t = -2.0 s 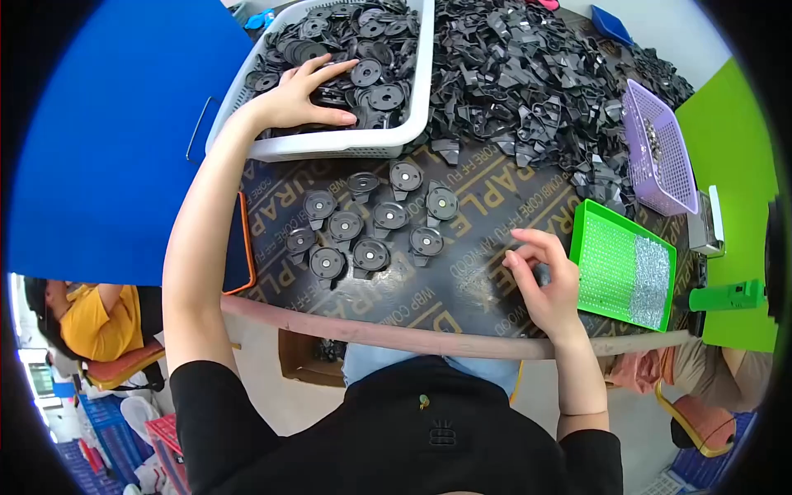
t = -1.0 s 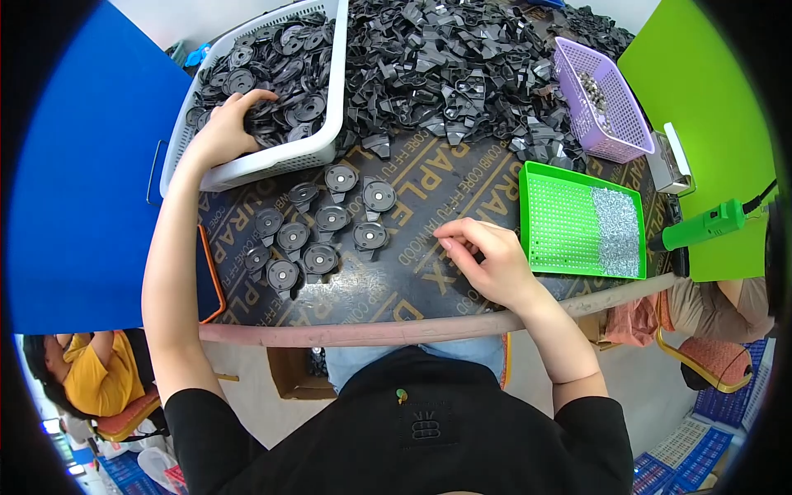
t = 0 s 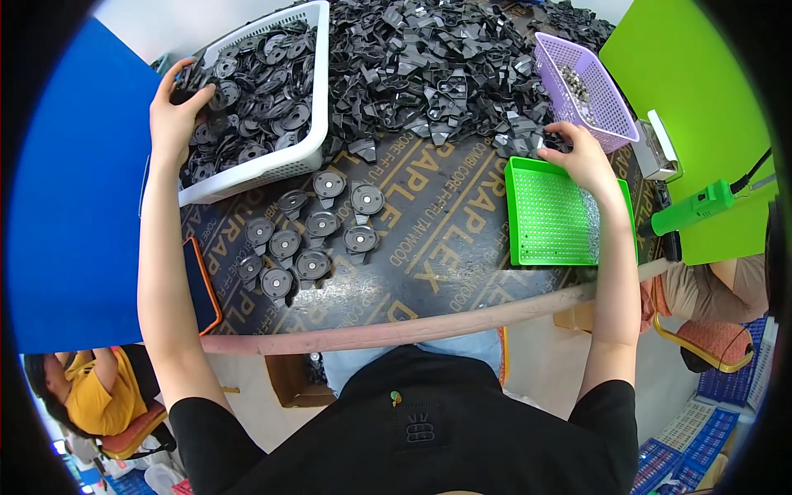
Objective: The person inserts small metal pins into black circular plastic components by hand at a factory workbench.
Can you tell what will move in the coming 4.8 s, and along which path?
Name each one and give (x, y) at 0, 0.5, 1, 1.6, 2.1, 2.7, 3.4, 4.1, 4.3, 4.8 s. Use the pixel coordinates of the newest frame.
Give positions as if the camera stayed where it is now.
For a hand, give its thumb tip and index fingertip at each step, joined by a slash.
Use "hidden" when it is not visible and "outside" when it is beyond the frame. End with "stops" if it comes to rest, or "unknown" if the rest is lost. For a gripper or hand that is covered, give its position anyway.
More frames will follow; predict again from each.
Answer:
handful of black plastic discs: (189, 84) (470, 219) (487, 252) (475, 260) stops
left hand: (212, 86)/(197, 60) (485, 253)/(490, 196) (483, 277)/(508, 234) (469, 276)/(478, 260) (429, 208)/(438, 216) (416, 211)/(434, 211) stops
right hand: (543, 151)/(552, 132) (506, 142)/(513, 115) (589, 75)/(596, 63) (580, 100)/(582, 97) (492, 171)/(497, 156) (507, 135)/(509, 120) (526, 134)/(502, 125) (527, 138)/(516, 129) (522, 139)/(514, 129) (511, 154)/(507, 135)

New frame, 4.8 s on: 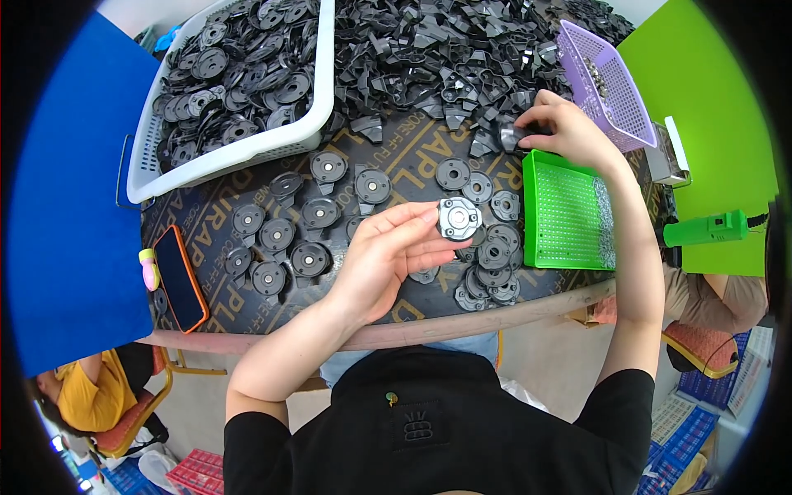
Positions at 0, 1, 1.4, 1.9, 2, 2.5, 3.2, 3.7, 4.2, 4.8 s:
black plastic disc: (458, 219) hidden hidden hidden hidden hidden (218, 225) stops
black plastic disc: (423, 270) (423, 270) (423, 270) (423, 270) (423, 270) (423, 270) (423, 270) (423, 270) (444, 266) (431, 241)
black winged plastic clip: (517, 136) (457, 218) (456, 226) (455, 218) (454, 218) (452, 243) (217, 238) stops
left hand: (427, 210)/(449, 207) (429, 211)/(447, 207) (430, 212)/(449, 214) (426, 207)/(449, 208) (424, 206)/(447, 208) (434, 225)/(448, 215) (212, 251)/(215, 236) (371, 295)/(390, 261) (444, 276)/(434, 256) (400, 238)/(421, 224)
right hand: (528, 144)/(524, 123) (492, 233)/(490, 208) (492, 237)/(489, 213) (489, 232)/(474, 195) (481, 236)/(460, 197) (475, 247)/(464, 203) (597, 101)/(598, 101) (598, 92)/(602, 91) (581, 89)/(580, 87) (444, 231)/(449, 214)

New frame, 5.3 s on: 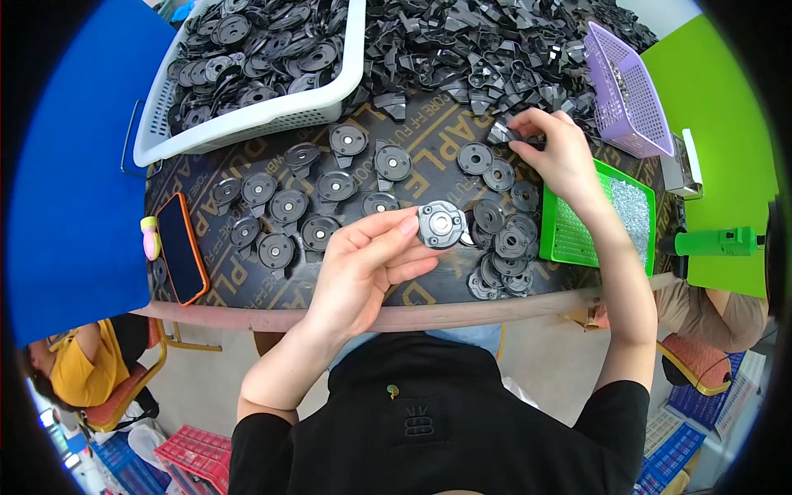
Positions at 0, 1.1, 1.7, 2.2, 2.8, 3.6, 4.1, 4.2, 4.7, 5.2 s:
black plastic disc: (441, 224) (203, 260) (219, 227) stops
black plastic disc: (474, 158) (474, 158) (474, 158) (471, 177) (467, 206) (451, 208) (452, 208) (458, 209) (466, 216) hidden
black winged plastic clip: (507, 132) (204, 279) (220, 244) stops
black winged plastic clip: hidden hidden hidden hidden hidden hidden (522, 115) (505, 156) (489, 200) (457, 211)
small metal pin: (441, 224) hidden (219, 227) (219, 227) (219, 227) (219, 227) hidden hidden hidden hidden
left hand: (403, 222)/(424, 210) (207, 286)/(206, 270) (321, 244)/(347, 216) (465, 177)/(468, 155) (449, 209)/(461, 192) (418, 198)/(446, 196) (421, 195)/(444, 189) (428, 198)/(451, 193) (435, 204)/(458, 201) (422, 205)/(448, 195)
right hand: (517, 147)/(515, 126) (614, 102)/(610, 95) (624, 100)/(629, 100) (617, 92)/(625, 90) (564, 118)/(561, 102) (527, 110)/(510, 86) (542, 120)/(532, 101) (532, 155)/(520, 128) (520, 207)/(509, 182) (499, 233)/(485, 201)

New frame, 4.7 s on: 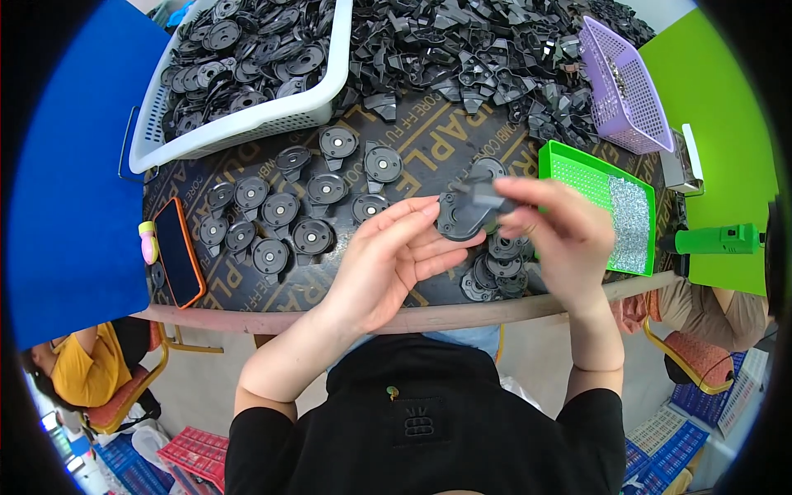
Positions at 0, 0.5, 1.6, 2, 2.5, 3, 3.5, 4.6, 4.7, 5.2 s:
black plastic disc: (457, 217) hidden (261, 289) (222, 269) stops
black plastic disc: (482, 216) (482, 216) (482, 216) (482, 216) (482, 216) (478, 226) (472, 237) (431, 280) (436, 275) (446, 262)
black winged plastic clip: (479, 200) (448, 212) (258, 308) (223, 287) stops
black winged plastic clip: hidden hidden hidden hidden hidden hidden hidden hidden (511, 85) (503, 144)
small metal pin: hidden hidden hidden (580, 220) (559, 243) (555, 243) (474, 236) (431, 280) (436, 275) (447, 262)
left hand: (425, 205)/(450, 201) (413, 206)/(440, 195) (250, 322)/(244, 306) (207, 304)/(212, 277) (463, 136)/(470, 113) (469, 240)/(482, 210) (453, 232)/(476, 216) (430, 247)/(447, 264) (434, 252)/(452, 262) (437, 265)/(453, 256)
right hand: (513, 207)/(500, 181) (492, 234)/(476, 201) (568, 230)/(563, 200) (583, 224)/(602, 194) (562, 248)/(577, 236) (559, 252)/(572, 241) (494, 257)/(489, 245) (530, 117)/(523, 109) (528, 116)/(519, 103) (518, 149)/(514, 128)

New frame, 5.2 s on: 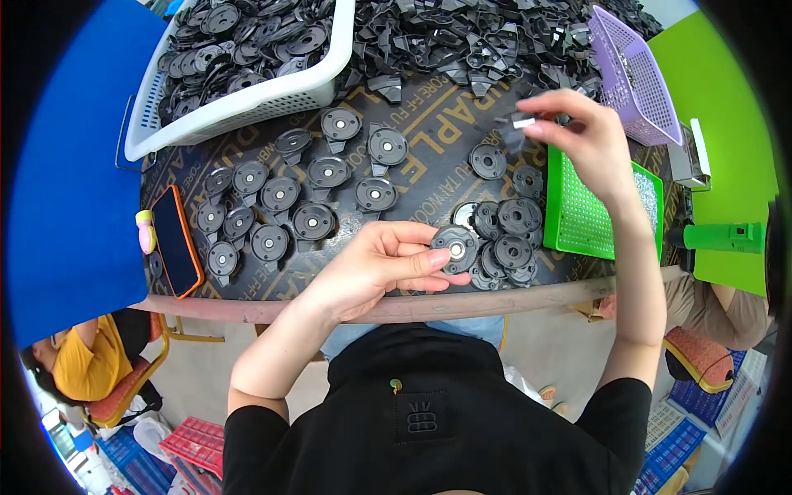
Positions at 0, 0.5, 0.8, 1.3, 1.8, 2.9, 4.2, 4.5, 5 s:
black plastic disc: (454, 249) hidden hidden hidden hidden (249, 272) stops
black plastic disc: (488, 161) (488, 161) (488, 161) (488, 161) (488, 161) (488, 161) (448, 200) (461, 189) (454, 192)
black winged plastic clip: (514, 129) (459, 245) (467, 238) (465, 241) (460, 245) hidden (247, 292) stops
left hand: (444, 252)/(461, 243) (429, 233)/(452, 239) (434, 245)/(455, 233) (437, 242)/(457, 231) (431, 236)/(442, 232) (255, 306)/(261, 270) (450, 202)/(448, 165) (458, 185)/(462, 161) (430, 181)/(458, 169)
right hand: (529, 134)/(526, 112) (479, 254)/(487, 230) (484, 246)/(496, 226) (480, 257)/(493, 236) (478, 263)/(471, 249) (628, 86)/(627, 85) (624, 64)/(620, 62) (500, 185)/(504, 177) (475, 197)/(474, 185)

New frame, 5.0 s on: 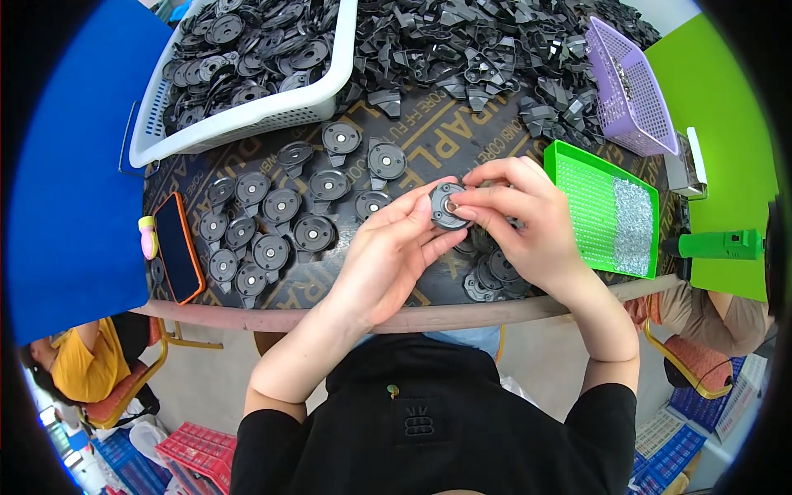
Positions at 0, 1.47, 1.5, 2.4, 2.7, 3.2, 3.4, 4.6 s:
black plastic disc: (449, 205) (434, 219) (435, 219) hidden hidden (314, 299) (307, 289) (306, 277)
black winged plastic clip: hidden (534, 120) (535, 120) (450, 225) (440, 237) (289, 291) (295, 273) (296, 296)
small metal pin: (452, 205) (434, 219) (435, 219) hidden hidden hidden (306, 289) (306, 277)
left hand: (426, 195)/(453, 183) (398, 216)/(425, 205) (398, 215)/(426, 205) (424, 220)/(446, 211) (415, 228)/(437, 217) (313, 334)/(318, 314) (304, 321)/(311, 302) (439, 227)/(445, 202)
right hand: (470, 210)/(468, 198) (548, 126)/(537, 107) (551, 124)/(541, 106) (484, 235)/(473, 219) (479, 247)/(465, 234) (633, 124)/(640, 100) (652, 76)/(654, 68) (637, 79)/(634, 76)

